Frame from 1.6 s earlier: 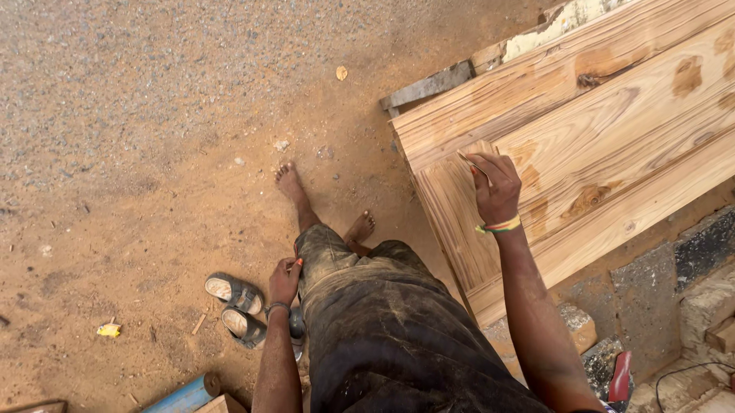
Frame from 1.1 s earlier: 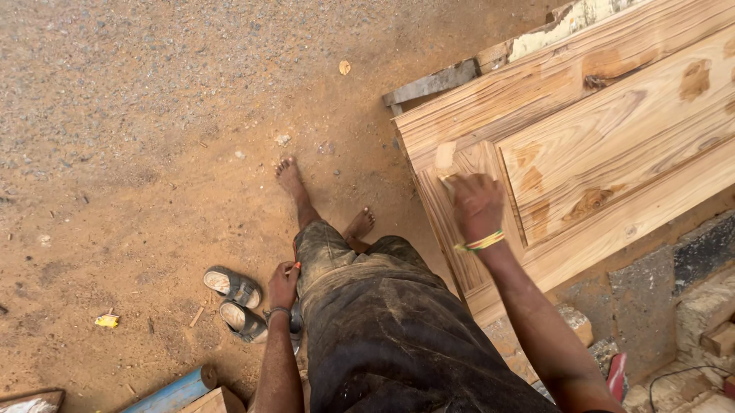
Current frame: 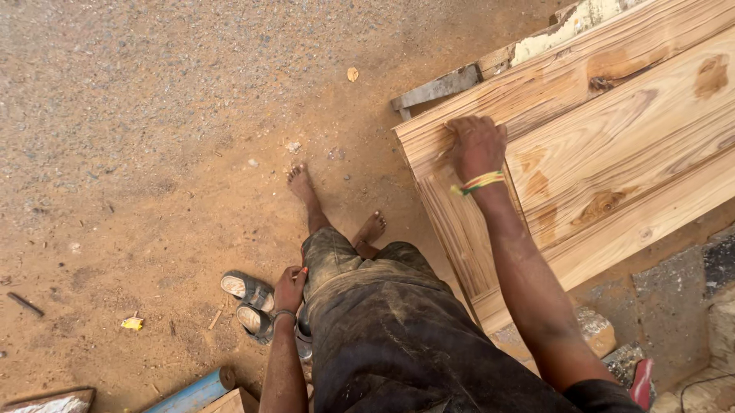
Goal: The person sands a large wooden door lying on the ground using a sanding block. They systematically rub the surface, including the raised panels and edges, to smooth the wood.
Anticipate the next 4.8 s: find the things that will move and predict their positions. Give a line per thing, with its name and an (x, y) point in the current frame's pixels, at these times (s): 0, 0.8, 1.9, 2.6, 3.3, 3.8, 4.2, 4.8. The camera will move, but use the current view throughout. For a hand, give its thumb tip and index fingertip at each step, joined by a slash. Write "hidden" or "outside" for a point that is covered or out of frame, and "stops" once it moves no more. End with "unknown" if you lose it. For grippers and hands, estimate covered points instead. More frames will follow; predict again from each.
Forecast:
small flat putty scraper: (450, 130) (466, 165) (442, 211) (494, 155) (454, 156) (431, 179) (496, 173) (466, 182)
left hand: (306, 267)/(301, 267) (306, 265)/(301, 265) (313, 258)/(306, 258) (312, 256)/(306, 257) (312, 252)/(307, 252) (311, 247)/(306, 247) (308, 204)/(301, 206) (320, 150)/(311, 147)
right hand: (456, 134)/(449, 130) (471, 163)/(467, 154) (447, 207)/(438, 201) (506, 156)/(497, 145) (464, 162)/(454, 156) (437, 180)/(428, 173) (490, 182)/(491, 170) (461, 197)/(466, 188)

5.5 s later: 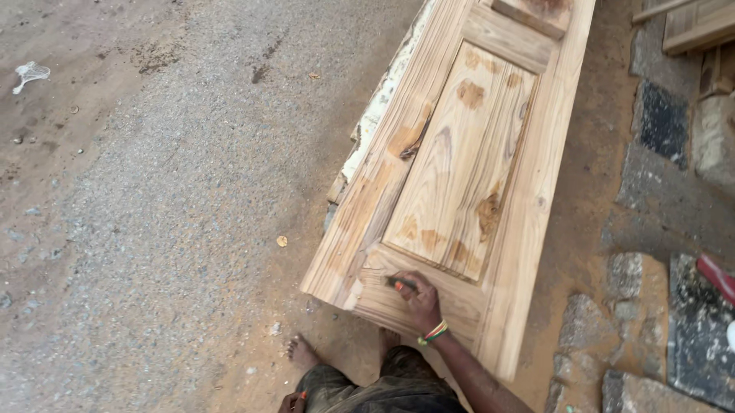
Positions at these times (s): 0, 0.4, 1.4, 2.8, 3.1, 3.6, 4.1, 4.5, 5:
small flat putty scraper: (395, 282) (397, 264) (375, 330) (379, 288) (403, 349) (438, 376) (407, 309) (440, 291) (409, 292)
left hand: (306, 380)/(300, 382) outside outside outside outside (270, 385)/(267, 387) (290, 355)/(285, 359) (287, 341)/(283, 345) (303, 342)/(298, 346)
right hand: (399, 285)/(398, 281) (402, 268)/(399, 262) (382, 337)/(375, 327) (384, 287)/(377, 289) (400, 350)/(397, 349) (439, 376)/(441, 370) (405, 314)/(404, 304) (440, 293)/(441, 295) (413, 298)/(412, 292)

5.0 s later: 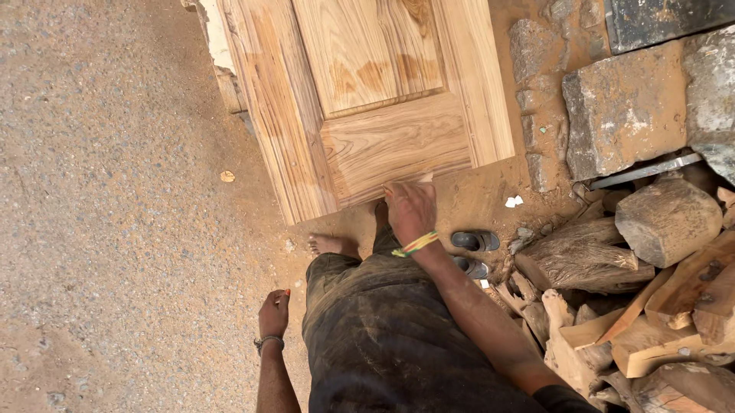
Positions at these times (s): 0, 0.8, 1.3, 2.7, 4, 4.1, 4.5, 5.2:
small flat putty scraper: (389, 189) (422, 186) (431, 159) (414, 161) (433, 154) (425, 172) (424, 179) (425, 112)
left hand: (288, 289)/(284, 290) (288, 286)/(283, 288) (282, 288)/(277, 291) (291, 283)/(284, 286) (341, 332)/(337, 332) (371, 332)/(366, 332) (431, 313)/(425, 315) (460, 307)/(459, 307)
right hand: (398, 196)/(392, 188) (431, 179)/(426, 178) (439, 171)/(429, 156) (418, 161)/(419, 153) (441, 150)/(425, 143) (430, 170)/(418, 164) (434, 176)/(422, 179) (427, 115)/(422, 112)

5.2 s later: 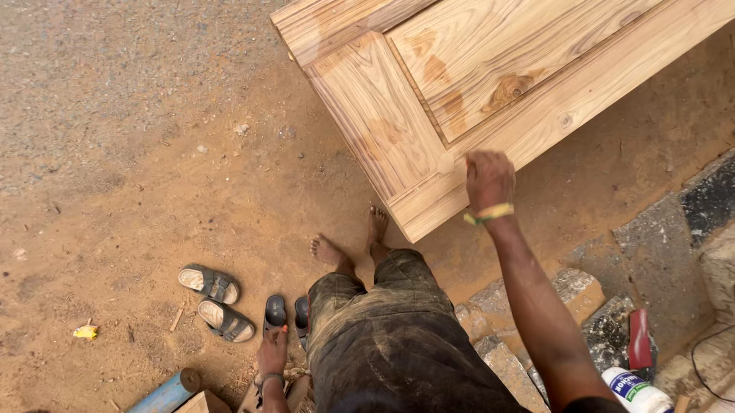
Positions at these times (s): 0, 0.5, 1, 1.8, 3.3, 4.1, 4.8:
small flat putty scraper: (469, 159) (440, 177) (460, 169) (449, 163) (407, 201) (457, 169) (426, 202)
left hand: (286, 322)/(281, 328) (302, 308)/(297, 308) (308, 303)/(301, 304) (311, 308)/(305, 309) (306, 309)/(302, 311) (308, 297)/(304, 297) (310, 293)/(305, 292)
right hand: (467, 162)/(467, 159) (444, 181)/(444, 176) (461, 167)/(457, 166) (461, 167)/(444, 159) (415, 207)/(403, 190) (463, 165)/(460, 161) (427, 194)/(421, 188)

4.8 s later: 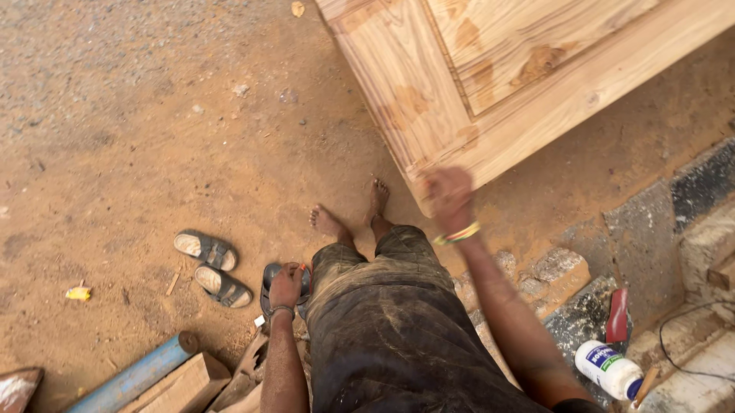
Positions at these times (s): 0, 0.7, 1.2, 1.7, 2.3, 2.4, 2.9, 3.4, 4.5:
small flat putty scraper: (427, 182) (420, 195) (415, 140) (427, 190) (433, 164) (423, 182) (468, 150) (431, 182) (450, 216)
right hand: (429, 174)/(424, 167) (427, 193)/(418, 190) (423, 136)/(415, 134) (435, 184)/(428, 185) (438, 166)/(434, 160) (432, 181)/(427, 173) (471, 149)/(469, 141) (433, 180)/(432, 175) (459, 218)/(453, 212)

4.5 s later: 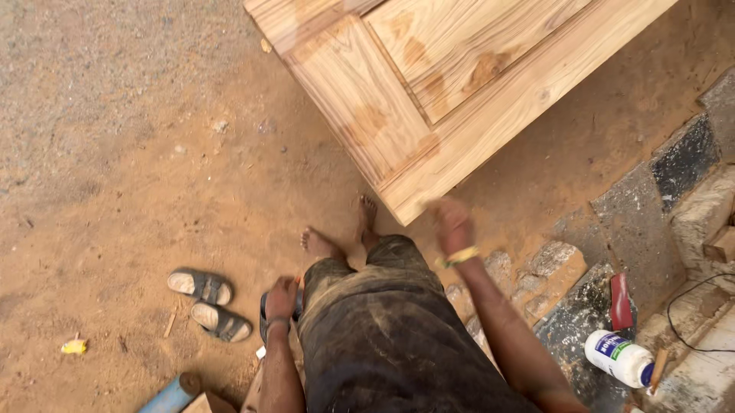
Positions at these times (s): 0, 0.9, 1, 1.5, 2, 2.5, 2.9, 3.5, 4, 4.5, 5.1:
small flat putty scraper: (432, 205) (441, 189) (460, 167) (401, 221) (410, 184) (404, 112) (393, 187) (424, 155) (427, 157) (380, 207) (578, 114)
left hand: (298, 273)/(292, 274) (285, 269)/(280, 267) (286, 266)/(282, 264) (292, 293)/(287, 295) (280, 296)/(276, 298) (288, 276)/(284, 277) (296, 282)/(289, 284) (291, 276)/(287, 276) (278, 293)/(274, 295) (245, 261)/(242, 265) (415, 85)/(359, 58)
right hand: (441, 206)/(434, 201) (447, 195)/(437, 186) (463, 179)/(455, 170) (411, 217)/(403, 215) (418, 180)/(405, 180) (411, 117)/(401, 115) (398, 181)/(391, 181) (433, 153)/(423, 149) (436, 164)/(425, 157) (384, 207)/(380, 202) (586, 111)/(579, 112)

